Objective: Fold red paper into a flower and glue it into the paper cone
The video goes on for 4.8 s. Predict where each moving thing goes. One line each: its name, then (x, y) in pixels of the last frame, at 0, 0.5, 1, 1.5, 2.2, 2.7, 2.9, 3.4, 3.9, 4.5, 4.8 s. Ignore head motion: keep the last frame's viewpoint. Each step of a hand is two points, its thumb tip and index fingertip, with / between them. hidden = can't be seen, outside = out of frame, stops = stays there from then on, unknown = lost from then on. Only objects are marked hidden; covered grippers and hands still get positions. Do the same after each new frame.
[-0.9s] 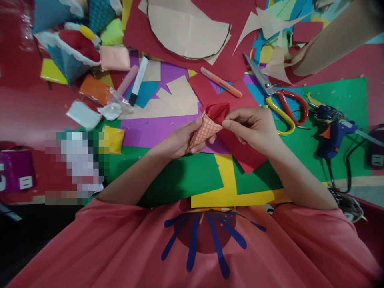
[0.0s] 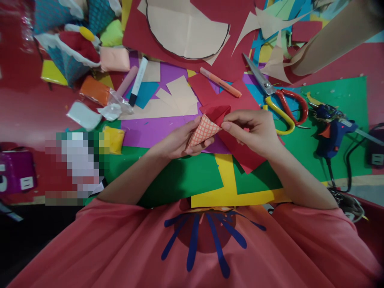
checkered paper cone with red paper flower: (209, 126) (209, 126) (209, 121) (210, 115) stops
left hand: (204, 106)/(214, 133) (208, 108)/(213, 133) (205, 104)/(210, 128) (209, 120)/(207, 118) (217, 127)/(209, 111) (216, 127)/(211, 112) (215, 127)/(212, 115) (211, 124)/(215, 122) (211, 122)/(212, 124) (202, 116)/(211, 123) (211, 133)/(204, 106)
right hand: (220, 123)/(220, 131) (219, 121)/(222, 132) (216, 125)/(222, 125) (235, 102)/(234, 116) (219, 122)/(221, 128) (219, 125)/(221, 133) (219, 124)/(221, 133) (221, 125)/(223, 132) (218, 130)/(222, 131) (238, 102)/(231, 117) (220, 127)/(216, 109)

